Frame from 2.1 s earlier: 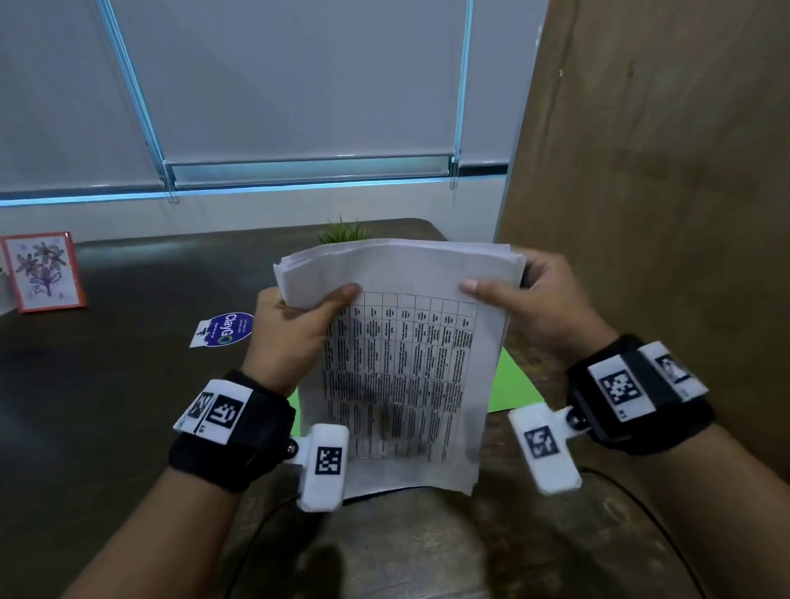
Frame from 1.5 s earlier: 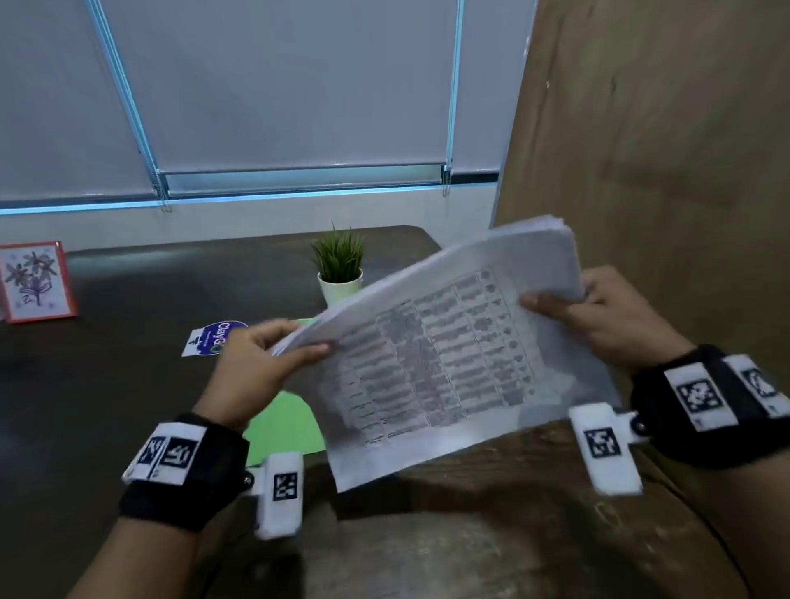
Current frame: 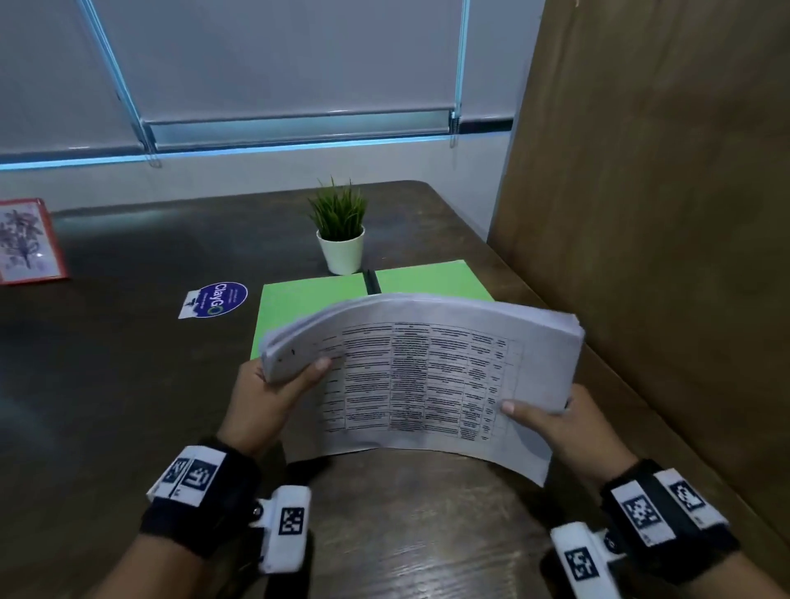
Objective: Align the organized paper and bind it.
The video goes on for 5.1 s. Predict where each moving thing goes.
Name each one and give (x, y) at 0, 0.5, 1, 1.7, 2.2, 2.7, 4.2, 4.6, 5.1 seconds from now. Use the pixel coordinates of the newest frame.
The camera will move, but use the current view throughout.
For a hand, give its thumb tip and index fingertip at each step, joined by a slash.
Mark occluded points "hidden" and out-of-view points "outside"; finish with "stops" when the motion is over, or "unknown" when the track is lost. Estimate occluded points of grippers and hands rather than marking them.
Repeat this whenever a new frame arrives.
stack of printed white paper: (416, 377) (424, 381) (426, 382) (427, 376) (415, 387) (426, 381) (423, 389) (417, 307) (366, 307)
left hand: (328, 360)/(319, 345) (295, 308)/(302, 318) (301, 303)/(308, 317) (336, 355)/(329, 333) (296, 319)/(307, 330) (294, 300)/(319, 322) (317, 333)/(340, 355) (302, 317)/(334, 318) (321, 337)/(324, 325)
right hand: (506, 404)/(504, 379) (517, 397)/(511, 365) (519, 400)/(515, 367) (517, 393)/(512, 365) (507, 409)/(507, 375) (514, 402)/(509, 370) (519, 392)/(507, 369) (484, 346)/(466, 332) (410, 313)/(404, 292)

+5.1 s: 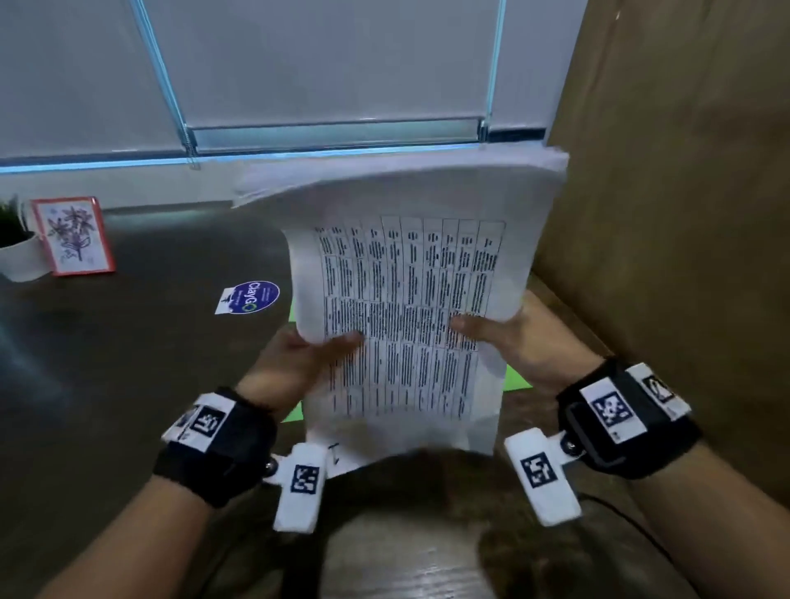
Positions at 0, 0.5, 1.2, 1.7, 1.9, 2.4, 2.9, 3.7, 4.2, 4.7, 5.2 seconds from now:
stack of printed white paper: (405, 309) (403, 272) (367, 326) (335, 257) (301, 266) (239, 311) (245, 285) (386, 329) (418, 340) (403, 329) (388, 328)
blue stapler: hidden hidden hidden hidden hidden (344, 326) (362, 356) (482, 448) (480, 446) (462, 478) (457, 486)
left hand: (360, 336)/(363, 325) (362, 332)/(361, 355) (339, 365)/(344, 373) (336, 347)/(324, 331) (316, 350)/(320, 350) (255, 363)/(257, 362) (260, 352)/(273, 358) (377, 400)/(392, 420) (400, 408)/(408, 424) (385, 401)/(393, 422) (371, 395)/(381, 412)
right hand: (449, 316)/(443, 296) (453, 301)/(440, 313) (428, 385)/(425, 402) (375, 323)/(364, 319) (349, 333)/(338, 328) (359, 311)/(369, 325) (356, 326)/(364, 321) (471, 399)/(452, 441) (462, 398)/(468, 419) (436, 423)/(426, 461) (434, 423)/(418, 476)

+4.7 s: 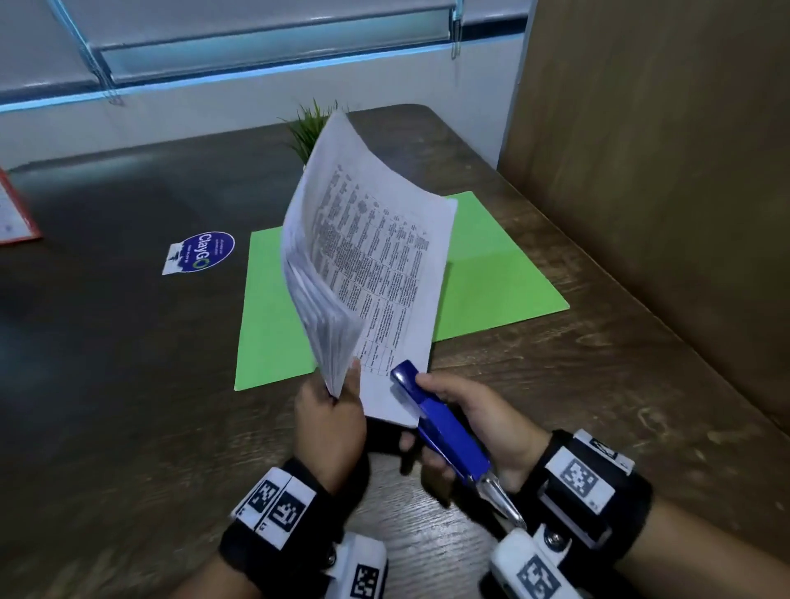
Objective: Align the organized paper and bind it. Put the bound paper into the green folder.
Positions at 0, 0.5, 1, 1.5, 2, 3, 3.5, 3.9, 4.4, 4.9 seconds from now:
stack of printed white paper: (368, 272) (351, 271) (345, 275) (346, 280) (356, 328) (323, 276) (336, 174) (346, 215) (457, 215) (431, 134)
blue stapler: (447, 432) (443, 441) (440, 444) (441, 448) (438, 474) (469, 388) (505, 423) stops
left hand: (354, 356)/(367, 378) (339, 350)/(353, 368) (339, 352)/(352, 365) (345, 354)/(358, 367) (406, 387)/(410, 418) (341, 282)/(338, 293) (280, 59)/(278, 61) (315, 204)/(338, 208) (401, 229)/(399, 236) (423, 265)/(406, 278)
right hand: (413, 377)/(405, 419) (411, 378)/(397, 438) (405, 382)/(394, 434) (404, 386)/(395, 435) (393, 398)/(392, 449) (436, 405)/(468, 375) (408, 258)/(393, 218) (332, 283)/(360, 223) (510, 192)/(503, 188) (475, 145)/(476, 150)

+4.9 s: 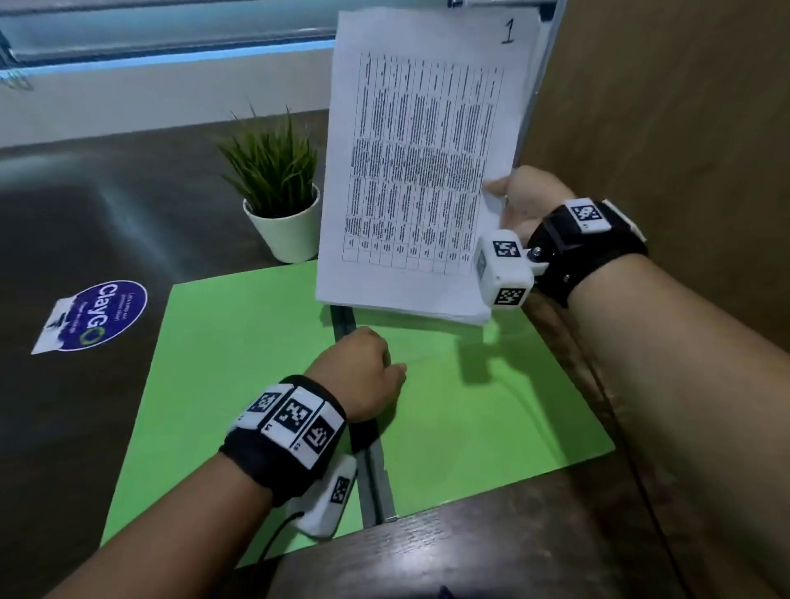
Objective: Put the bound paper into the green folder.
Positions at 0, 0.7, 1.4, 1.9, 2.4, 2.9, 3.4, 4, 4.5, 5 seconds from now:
stack of printed white paper: (420, 169) (433, 263) (438, 329) (431, 329) (431, 334) (438, 327) (444, 330) (470, 332) (471, 337) (437, 332)
left hand: (403, 363)/(378, 376) (396, 365)/(393, 374) (388, 326)/(373, 300) (395, 330)/(369, 327) (379, 334)/(368, 315) (372, 351)/(362, 346) (344, 393)/(335, 360) (479, 268)/(462, 271) (473, 263)/(472, 262) (394, 275)/(385, 272)
right hand: (482, 190)/(483, 193) (489, 272)/(486, 268) (390, 233)/(411, 222) (401, 246)/(429, 253) (437, 274)/(441, 282) (455, 291)/(460, 256) (498, 347)/(522, 328) (500, 287)/(510, 297) (507, 277)/(506, 281) (473, 291)/(469, 290)

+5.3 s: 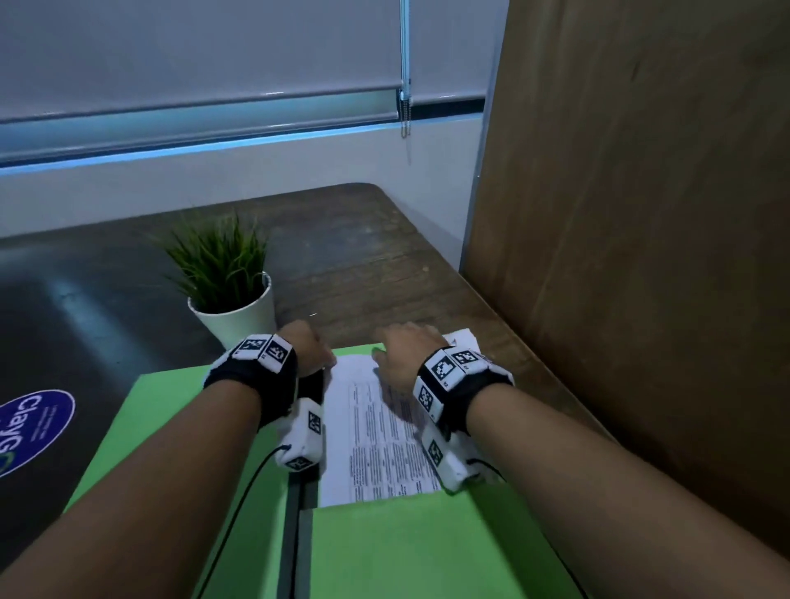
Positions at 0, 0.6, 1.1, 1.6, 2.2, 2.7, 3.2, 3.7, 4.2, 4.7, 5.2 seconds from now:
stack of printed white paper: (386, 438) (407, 435) (408, 438) (408, 440) (395, 464) stops
green folder: (305, 488) (305, 488) (305, 488) (305, 488) (305, 488) (287, 540) (280, 548) (270, 563) (269, 562) (277, 541) outside
left hand: (334, 358)/(324, 365) (330, 361)/(330, 363) (338, 369)/(338, 362) (331, 371)/(326, 369) (140, 482)/(102, 501) (70, 557)/(26, 573) (44, 550)/outside (55, 597)/(14, 589) (51, 577)/(7, 577) outside outside
right hand: (374, 351)/(380, 353) (429, 349)/(444, 359) (450, 353)/(445, 357) (466, 355)/(462, 359) (483, 465)/(496, 424) outside/(501, 515) (470, 597)/(501, 534) outside outside outside outside

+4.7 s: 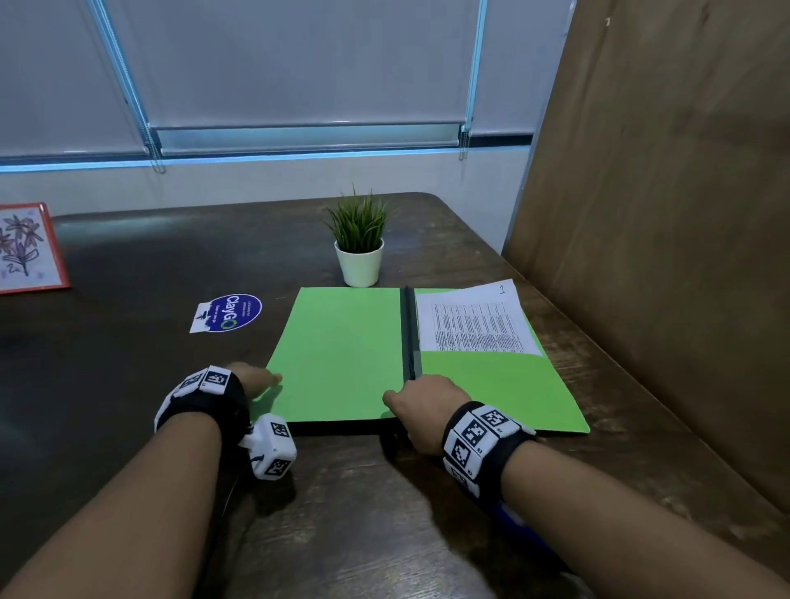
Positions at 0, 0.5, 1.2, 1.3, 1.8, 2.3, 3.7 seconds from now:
blue stapler: (518, 525) (518, 525) (518, 525) (518, 525) (518, 525) (518, 525) (394, 377)
green folder: (411, 353) (409, 357) (486, 341) (484, 350) (467, 355) (394, 367) (399, 362)
left hand: (276, 376)/(253, 382) (299, 262)/(297, 313) (466, 357)/(442, 350) (439, 368)/(415, 365) (392, 353)/(387, 360) (323, 388)/(311, 377) (395, 451)/(367, 379)
right hand: (416, 421)/(408, 407) (410, 355)/(418, 350) (531, 324)/(542, 310) (531, 352)/(544, 337) (513, 386)/(535, 393) (433, 385)/(457, 401) (408, 383)/(393, 368)

